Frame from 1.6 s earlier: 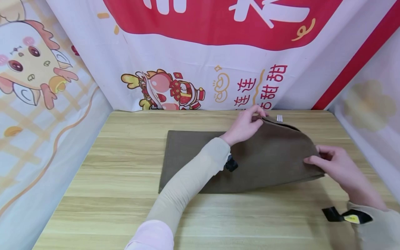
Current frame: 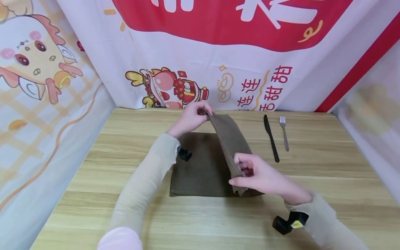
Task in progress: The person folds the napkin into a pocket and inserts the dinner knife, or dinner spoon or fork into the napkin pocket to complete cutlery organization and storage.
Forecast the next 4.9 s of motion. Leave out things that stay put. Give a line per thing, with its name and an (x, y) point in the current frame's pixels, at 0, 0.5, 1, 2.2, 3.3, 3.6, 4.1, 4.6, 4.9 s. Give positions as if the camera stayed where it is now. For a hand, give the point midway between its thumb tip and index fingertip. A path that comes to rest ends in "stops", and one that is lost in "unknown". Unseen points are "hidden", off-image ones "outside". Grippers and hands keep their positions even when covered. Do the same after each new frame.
brown cloth napkin: (217, 160) (211, 156) (209, 154) (208, 160) (208, 162) (208, 162) (209, 163) stops
left hand: (208, 115) (193, 115) (184, 121) (180, 128) (175, 160) (176, 163) (176, 169) (175, 172) (175, 178)
right hand: (233, 176) (209, 173) (187, 170) (174, 186) (234, 130) (231, 131) (228, 132) (231, 136) (231, 137)

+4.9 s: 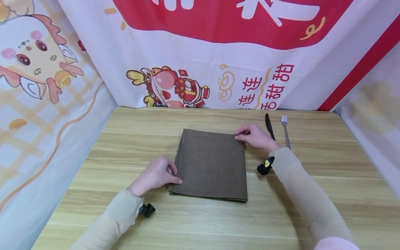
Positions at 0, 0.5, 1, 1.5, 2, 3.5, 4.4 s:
brown cloth napkin: (211, 165) (213, 166) (215, 164) (215, 164) (215, 163) (217, 155) (217, 155)
left hand: (176, 178) (177, 178) (180, 170) (180, 178) (184, 190) (190, 178) (192, 139)
right hand: (232, 136) (233, 135) (236, 132) (238, 166) (236, 193) (245, 187) (249, 168)

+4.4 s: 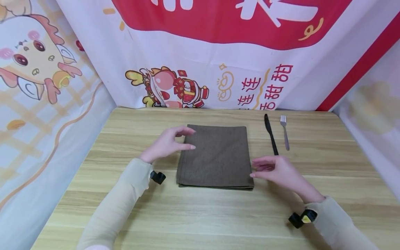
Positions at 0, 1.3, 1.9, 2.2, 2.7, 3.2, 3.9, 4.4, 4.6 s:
left hand: (192, 139) (196, 115) (192, 126) (192, 128) (191, 128) (189, 130) (181, 138) (178, 147) (178, 151)
right hand: (249, 168) (248, 174) (248, 182) (247, 184) (247, 184) (253, 177) (259, 156) (258, 143) (256, 138)

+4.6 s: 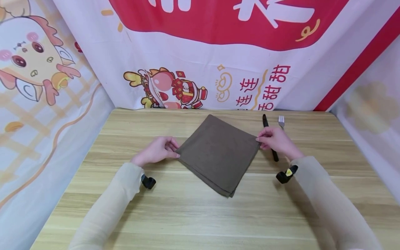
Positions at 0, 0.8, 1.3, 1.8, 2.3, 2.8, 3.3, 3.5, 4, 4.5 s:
brown cloth napkin: (219, 153) (215, 151) (213, 148) stops
left hand: (176, 152) (177, 168) (178, 171) (176, 172) (180, 159) (203, 156) (221, 155) (225, 159) (232, 171) (233, 175)
right hand: (254, 138) (241, 123) (237, 117) (236, 123) (240, 127) (245, 140) (245, 156) (245, 162) (247, 171) (241, 174)

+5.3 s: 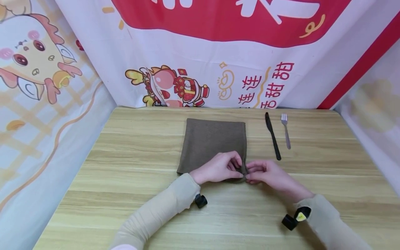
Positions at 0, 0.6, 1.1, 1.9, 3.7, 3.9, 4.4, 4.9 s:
brown cloth napkin: (214, 148) (219, 151) stops
left hand: (238, 170) (244, 171) (237, 155) (219, 133) (193, 110) (191, 109) (190, 118) (188, 123)

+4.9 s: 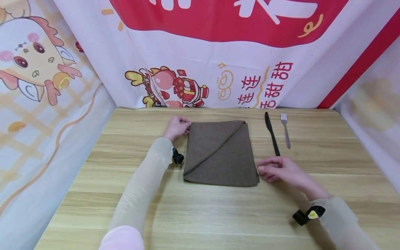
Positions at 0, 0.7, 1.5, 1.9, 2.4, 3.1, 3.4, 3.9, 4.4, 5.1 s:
left hand: (188, 123) (183, 124) (182, 153) (183, 171) (182, 178) (179, 181) (179, 181) (179, 181) (177, 156) (182, 129)
right hand: (256, 165) (259, 136) (250, 120) (244, 119) (239, 121) (240, 122) (241, 122) (242, 120) (242, 120) (229, 133)

